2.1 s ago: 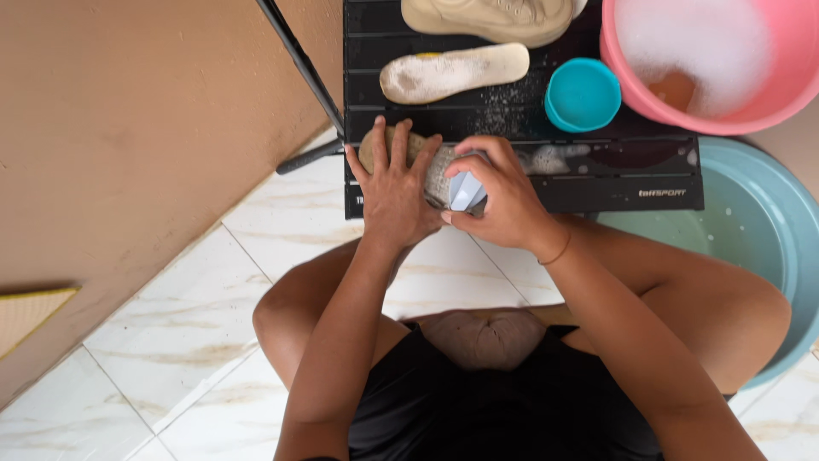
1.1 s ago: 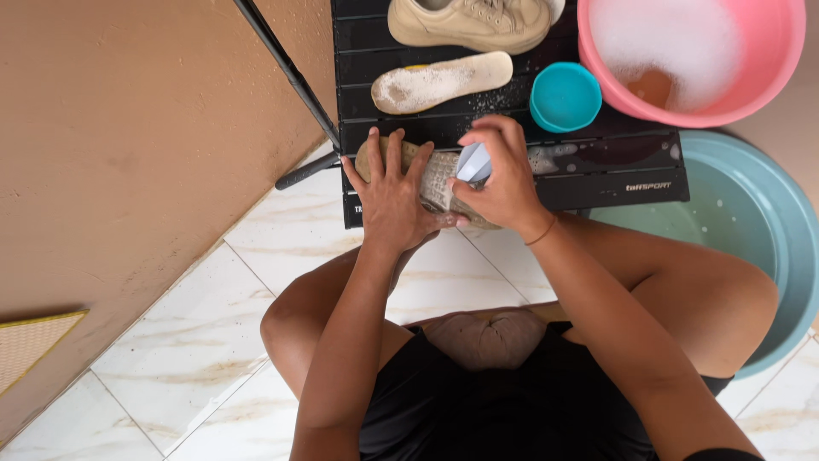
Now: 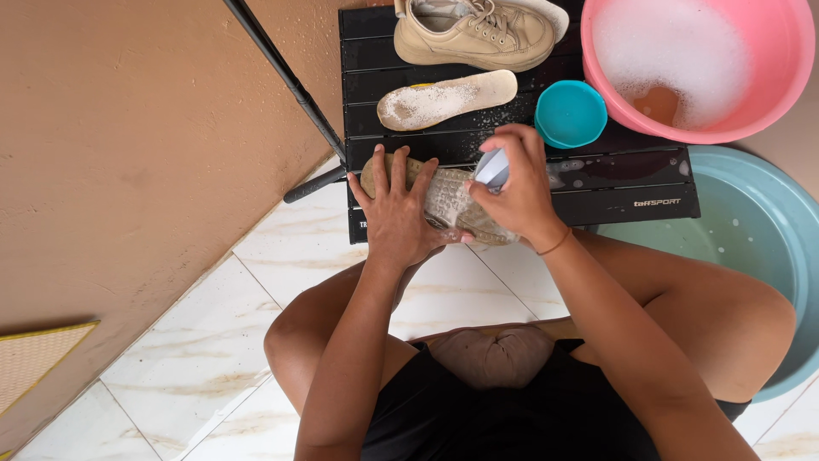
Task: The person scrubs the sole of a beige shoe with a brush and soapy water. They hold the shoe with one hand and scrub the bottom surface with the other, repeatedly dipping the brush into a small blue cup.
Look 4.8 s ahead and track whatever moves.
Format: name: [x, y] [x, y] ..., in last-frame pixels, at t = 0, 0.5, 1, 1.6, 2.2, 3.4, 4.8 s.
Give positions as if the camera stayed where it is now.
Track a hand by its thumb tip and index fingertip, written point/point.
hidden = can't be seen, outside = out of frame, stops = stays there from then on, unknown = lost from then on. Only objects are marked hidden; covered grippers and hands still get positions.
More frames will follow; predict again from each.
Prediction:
pale blue scrub brush: [491, 172] [486, 178] [487, 199] [484, 180] [490, 164] [495, 222] [506, 200]
left hand: [472, 238]/[435, 163] [470, 240]/[436, 163] [472, 238]/[434, 163] [468, 237]/[435, 163] [471, 237]/[436, 163] [472, 239]/[436, 161] [477, 243]/[470, 176]
right hand: [472, 184]/[484, 149] [468, 190]/[477, 157] [462, 219]/[476, 178] [462, 195]/[476, 158] [465, 177]/[483, 145] [466, 247]/[478, 203] [475, 216]/[498, 180]

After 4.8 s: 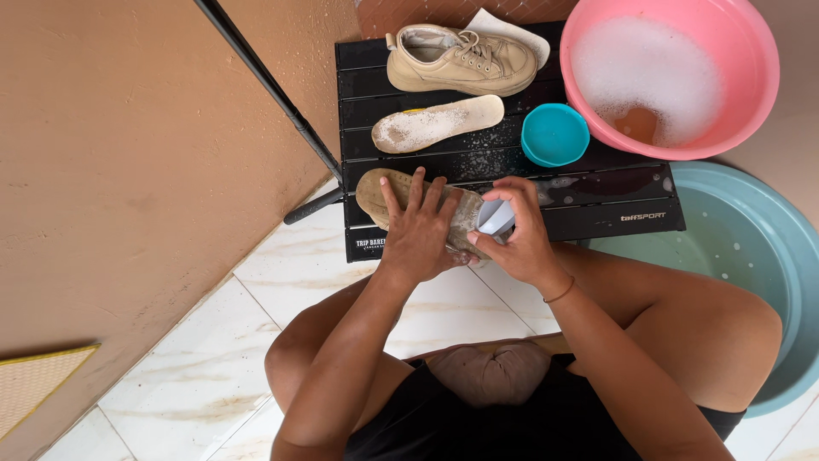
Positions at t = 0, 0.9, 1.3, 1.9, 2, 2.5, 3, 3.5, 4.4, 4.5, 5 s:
pale blue scrub brush: [495, 218] [498, 216] [502, 214] [479, 222] [502, 195] [507, 207] [527, 203] [513, 209] [518, 205] [519, 205] [530, 204]
left hand: [469, 259]/[460, 195] [470, 262]/[461, 200] [473, 260]/[461, 190] [466, 259]/[442, 188] [467, 257]/[443, 187] [468, 256]/[441, 188] [476, 257]/[464, 183] [464, 213]/[454, 165] [477, 217]/[477, 179] [477, 215]/[476, 180] [474, 247]/[452, 199]
right hand: [466, 233]/[486, 198] [472, 228]/[490, 195] [473, 229]/[492, 194] [455, 246]/[463, 205] [478, 206]/[496, 174] [481, 217]/[505, 185] [503, 195]/[529, 173] [488, 203]/[503, 194] [504, 204]/[516, 186] [506, 205]/[516, 187] [510, 199]/[535, 186]

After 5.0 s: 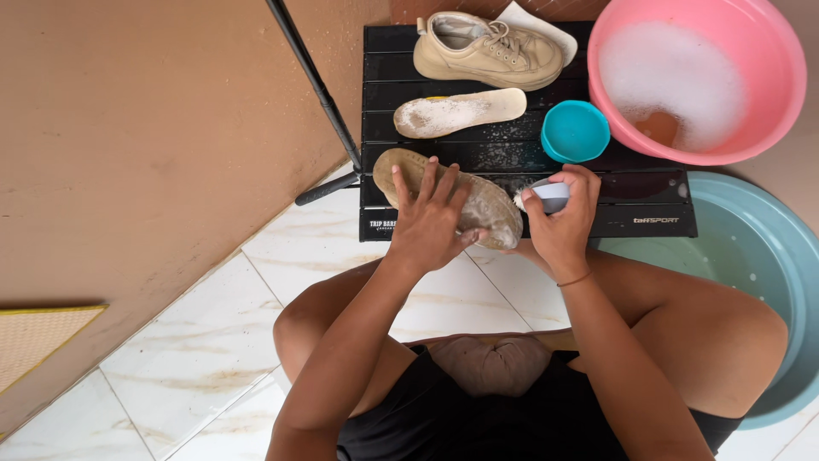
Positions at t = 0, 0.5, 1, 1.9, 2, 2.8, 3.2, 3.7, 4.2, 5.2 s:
tan textured shoe insole: [447, 197] [442, 197] [443, 196] [440, 192] [440, 192] [434, 181] stops
pale blue scrub brush: [545, 197] [505, 211] [518, 204] [508, 217] [527, 201] [510, 213] [503, 228] [510, 223] [511, 222] [515, 197]
left hand: [487, 234]/[469, 186] [492, 243]/[473, 178] [491, 250]/[472, 179] [481, 247]/[468, 176] [480, 245]/[468, 174] [482, 255]/[473, 172] [477, 252]/[472, 170] [483, 251]/[474, 169] [482, 251]/[473, 170] [482, 246]/[456, 155]
right hand: [526, 190]/[552, 180] [480, 229]/[496, 190] [497, 217]/[515, 186] [485, 234]/[503, 204] [509, 205]/[528, 183] [491, 225]/[511, 198] [480, 242]/[500, 215] [488, 231]/[509, 205] [488, 230]/[513, 207] [492, 204]/[519, 177]

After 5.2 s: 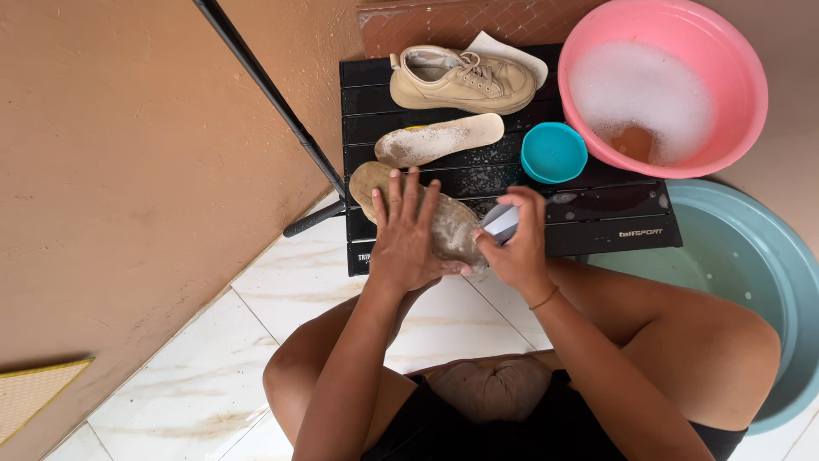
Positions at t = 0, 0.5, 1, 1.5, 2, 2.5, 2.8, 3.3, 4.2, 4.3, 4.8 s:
pale blue scrub brush: [500, 223] [468, 201] [445, 195] [444, 195] [430, 201] [429, 224] [446, 216] [448, 229] [452, 237] [450, 246] [458, 258]
left hand: [472, 274]/[438, 186] [450, 273]/[422, 189] [452, 267]/[416, 183] [455, 265]/[413, 184] [443, 258]/[402, 171] [438, 260]/[407, 177] [450, 263]/[415, 183] [453, 264]/[411, 184] [447, 265]/[412, 182] [444, 269]/[412, 183] [441, 261]/[411, 183]
right hand: [478, 231]/[503, 203] [450, 211]/[464, 178] [426, 208]/[434, 175] [429, 211]/[434, 179] [417, 214]/[419, 184] [411, 245]/[417, 215] [434, 229]/[436, 203] [431, 246]/[438, 217] [433, 249]/[441, 221] [432, 265]/[436, 234] [436, 285]/[441, 239]

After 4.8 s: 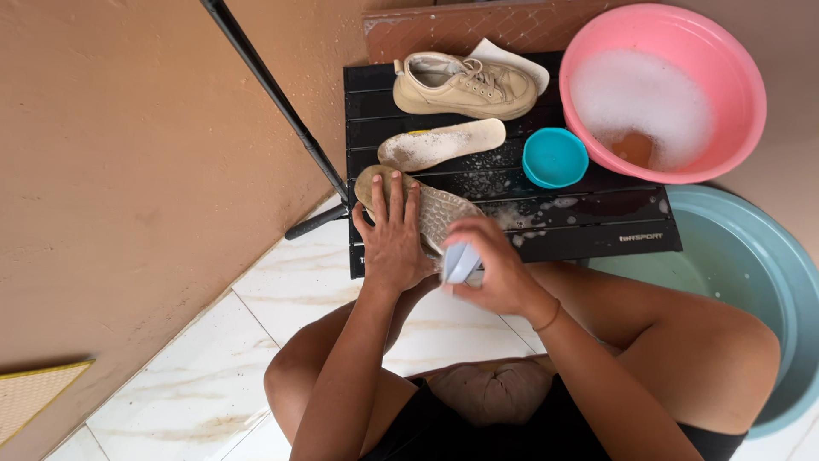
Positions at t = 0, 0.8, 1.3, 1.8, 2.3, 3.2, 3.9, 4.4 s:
tan textured shoe insole: [424, 219] [428, 216] [426, 215] [427, 215] [439, 210] [462, 211] [454, 211] [451, 213]
pale blue scrub brush: [461, 261] [501, 263] [494, 262] [511, 243] [528, 230] [623, 134] [636, 132] [566, 180]
left hand: [443, 265]/[414, 186] [464, 269]/[415, 185] [461, 268]/[417, 185] [464, 267]/[423, 184] [479, 259]/[434, 184] [559, 217]/[546, 165] [505, 228]/[493, 178] [502, 256]/[485, 193]
right hand: [439, 288]/[443, 242] [482, 274]/[503, 247] [472, 277]/[493, 242] [487, 254]/[510, 229] [502, 234]/[524, 219] [605, 143]/[617, 132] [616, 135]/[625, 125] [555, 178]/[545, 162]

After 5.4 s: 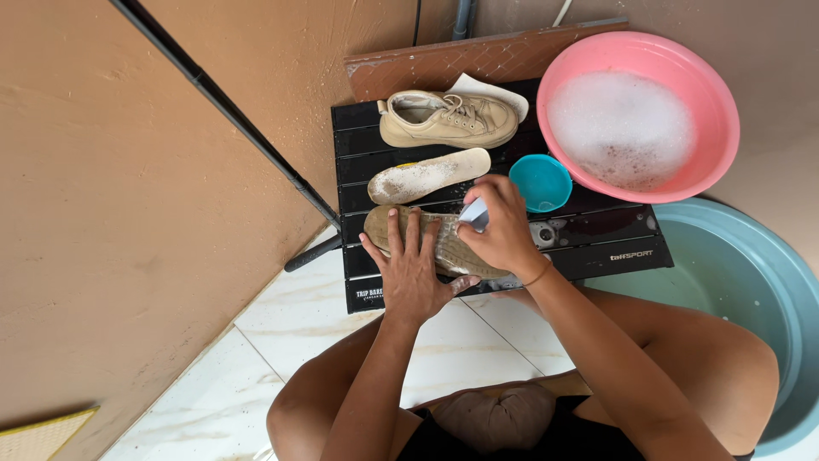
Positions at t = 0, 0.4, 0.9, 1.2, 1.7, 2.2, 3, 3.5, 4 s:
tan textured shoe insole: [439, 242] [435, 245] [432, 256] [426, 258] stops
pale blue scrub brush: [475, 214] [452, 246] [480, 233] [448, 271] [435, 268] [429, 271] [446, 269] [450, 266] [457, 266]
left hand: [470, 282]/[439, 222] [467, 284]/[435, 226] [468, 303]/[437, 236] [452, 302]/[417, 226] [445, 305]/[408, 225] [445, 298]/[412, 225] [451, 302]/[413, 225] [450, 299]/[414, 224] [456, 296]/[413, 223]
right hand: [462, 226]/[468, 204] [442, 265]/[442, 241] [478, 230]/[479, 211] [432, 294]/[440, 260] [419, 291]/[421, 258] [414, 298]/[417, 269] [425, 289]/[436, 262] [430, 287]/[441, 261] [439, 285]/[450, 259]

